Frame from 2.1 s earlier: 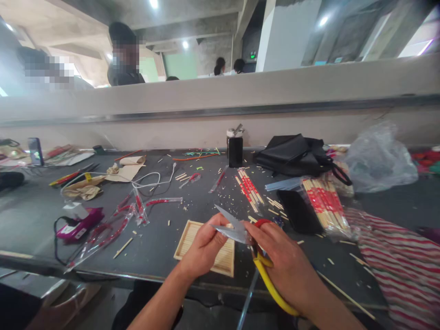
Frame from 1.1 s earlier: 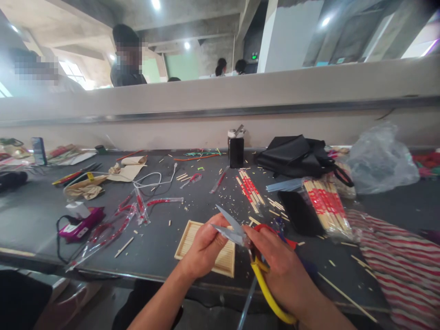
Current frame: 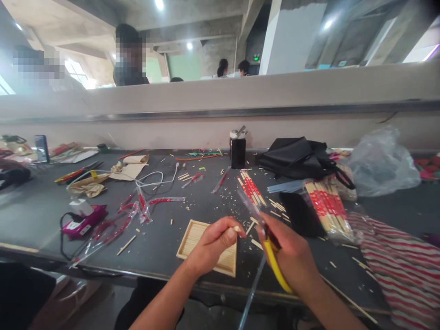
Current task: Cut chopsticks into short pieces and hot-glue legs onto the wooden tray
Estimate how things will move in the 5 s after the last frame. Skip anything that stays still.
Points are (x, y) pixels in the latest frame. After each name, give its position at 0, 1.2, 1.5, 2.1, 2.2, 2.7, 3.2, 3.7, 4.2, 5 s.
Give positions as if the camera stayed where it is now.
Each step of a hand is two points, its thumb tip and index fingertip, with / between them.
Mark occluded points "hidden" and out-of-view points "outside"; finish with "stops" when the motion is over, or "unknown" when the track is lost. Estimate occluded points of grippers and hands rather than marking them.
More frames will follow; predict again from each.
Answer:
scissors with yellow and red handles: (263, 237) (257, 246) (255, 246) (254, 247) (254, 242) (266, 232) (256, 246) (256, 248) (262, 233) (254, 238)
bunch of short chopstick pieces: (236, 229) hidden hidden hidden (232, 229) (230, 221) (235, 238) (232, 230) (228, 222) hidden
left hand: (234, 231)/(243, 237) (233, 228)/(234, 234) (235, 230)/(237, 235) (231, 228)/(235, 236) (230, 227)/(235, 232) (229, 218)/(238, 232) (231, 229)/(231, 238) (230, 230)/(230, 240) (226, 221)/(231, 234) (230, 221)/(229, 223)
right hand: (263, 232)/(255, 215) (259, 246)/(242, 222) (262, 250)/(241, 222) (256, 248)/(240, 224) (255, 245)/(240, 224) (259, 230)/(253, 215) (258, 246)/(241, 227) (260, 247)/(240, 227) (263, 234)/(252, 219) (258, 238)/(242, 221)

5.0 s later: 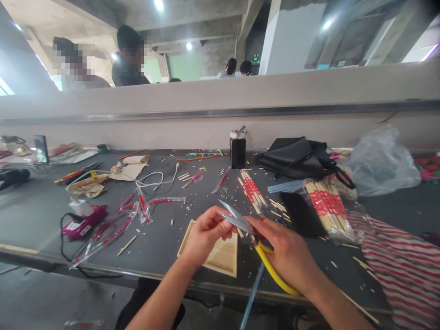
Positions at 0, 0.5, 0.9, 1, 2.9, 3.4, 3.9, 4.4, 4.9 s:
scissors with yellow and red handles: (255, 238) (257, 241) (257, 242) (257, 242) (263, 234) (254, 238) (253, 241) (253, 243) (270, 225)
left hand: (231, 221)/(231, 223) (235, 227)/(232, 230) (236, 230)/(233, 230) (236, 231)/(233, 230) (227, 213)/(233, 217) (228, 218)/(232, 220) (233, 222)/(238, 230) (229, 223)/(238, 225) (224, 213)/(232, 218)
right hand: (260, 238)/(243, 220) (262, 243)/(245, 227) (261, 243)/(244, 228) (261, 244)/(244, 229) (260, 232)/(248, 214) (258, 239)/(241, 216) (258, 244)/(241, 220) (259, 243)/(241, 221) (264, 225)/(259, 208)

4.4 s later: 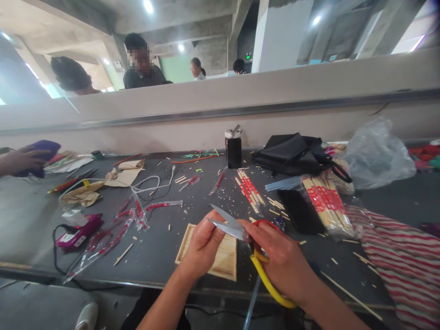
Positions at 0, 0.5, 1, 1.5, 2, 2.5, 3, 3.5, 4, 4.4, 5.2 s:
scissors with yellow and red handles: (251, 246) (267, 226) (252, 240) (254, 244) (252, 243) (251, 244) (251, 245) (251, 244) (267, 227) (260, 230) (251, 238)
left hand: (225, 227)/(235, 228) (219, 217)/(228, 222) (221, 218)/(223, 227) (223, 221)/(225, 233) (226, 223)/(229, 234) (225, 221)/(230, 233) (229, 222)/(234, 231) (229, 224)/(230, 234) (223, 217)/(232, 226) (222, 215)/(227, 217) (228, 218)/(232, 225)
right hand: (257, 245)/(238, 223) (262, 226)/(256, 209) (256, 239)/(239, 217) (260, 243)/(239, 216) (260, 245)/(238, 217) (258, 245)/(238, 218) (258, 243)/(238, 216) (256, 243)/(239, 220) (268, 225)/(257, 209) (261, 230)/(251, 213) (255, 240)/(239, 219)

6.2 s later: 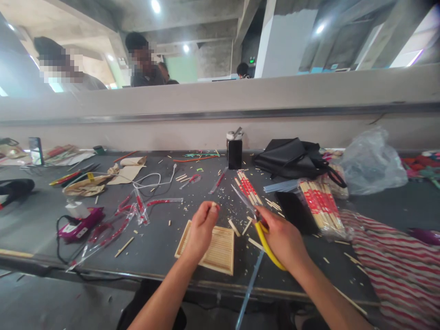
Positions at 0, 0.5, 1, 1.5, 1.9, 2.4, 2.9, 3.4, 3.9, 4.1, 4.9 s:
scissors with yellow and red handles: (256, 220) (236, 222) (238, 215) (248, 216) (243, 220) (241, 222) (245, 222) (254, 224) (268, 233) (266, 248) (262, 246)
bunch of short chopstick pieces: (213, 205) (205, 215) (207, 213) (226, 215) (219, 215) (222, 216) (218, 212) (226, 221) (236, 224) (230, 217) (224, 233)
left hand: (217, 207)/(218, 213) (209, 208)/(210, 211) (213, 207)/(211, 210) (227, 209)/(228, 210) (221, 209)/(221, 210) (226, 212)/(226, 215) (221, 208)/(223, 210) (234, 222)/(229, 222) (239, 223)/(241, 226) (236, 218)/(239, 224) (239, 225)/(245, 223)
right hand: (259, 224)/(251, 210) (241, 226)/(234, 219) (239, 219)/(235, 208) (231, 223)/(234, 209) (232, 224)/(235, 206) (234, 223)/(235, 208) (234, 224)/(237, 209) (237, 228)/(241, 212) (255, 234)/(253, 219) (256, 248)/(255, 228) (255, 248)/(250, 225)

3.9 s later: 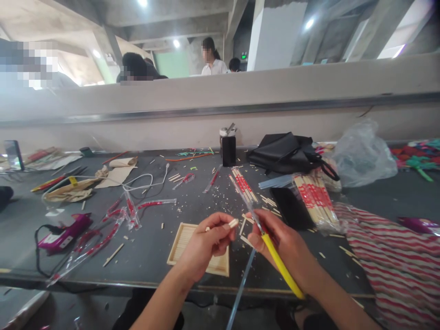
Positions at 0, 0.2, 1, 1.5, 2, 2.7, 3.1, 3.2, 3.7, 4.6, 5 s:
scissors with yellow and red handles: (263, 233) (261, 248) (257, 247) (257, 248) (256, 248) (256, 245) (256, 247) (256, 247) (262, 245) (254, 247) (253, 246)
bunch of short chopstick pieces: (230, 225) (223, 218) (217, 236) (218, 239) (217, 240) (216, 232) (217, 234) (217, 233) (223, 220) (218, 232) (216, 231)
left hand: (233, 224)/(235, 227) (229, 219)/(232, 225) (232, 226)/(239, 224) (235, 228)/(244, 229) (232, 227)/(238, 233) (226, 226)/(232, 229) (229, 228)/(231, 237) (229, 227)/(229, 238) (223, 220)/(229, 233) (236, 230)/(228, 239) (230, 227)/(229, 237)
right hand: (249, 234)/(248, 218) (252, 248)/(249, 228) (250, 249)/(244, 225) (255, 247)/(242, 228) (260, 245)/(244, 233) (257, 244)/(244, 225) (259, 247)/(243, 226) (258, 247)/(242, 226) (255, 242)/(244, 222) (260, 248)/(241, 228) (256, 247)/(242, 232)

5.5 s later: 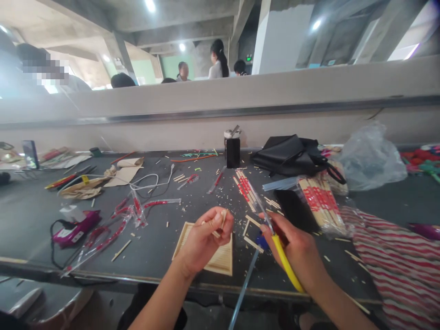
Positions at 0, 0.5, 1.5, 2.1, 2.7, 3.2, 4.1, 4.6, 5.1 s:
scissors with yellow and red handles: (272, 231) (257, 244) (256, 248) (273, 229) (254, 242) (255, 245) (248, 219) (258, 212) (252, 218)
bunch of short chopstick pieces: (220, 225) (219, 221) (221, 236) (221, 221) (216, 227) (217, 230) (230, 228) (235, 230) (235, 241)
left hand: (224, 215)/(230, 221) (228, 218)/(231, 224) (236, 229)/(243, 235) (226, 218)/(232, 221) (230, 221)/(227, 230) (231, 224)/(227, 233) (235, 248)/(236, 234) (233, 229)/(238, 228) (241, 235)/(248, 246)
right hand: (265, 228)/(260, 216) (256, 239)/(243, 223) (261, 250)/(242, 229) (262, 225)/(259, 215) (257, 240)/(242, 222) (258, 245)/(241, 223) (236, 220)/(233, 202) (242, 220)/(241, 203) (240, 228)/(234, 207)

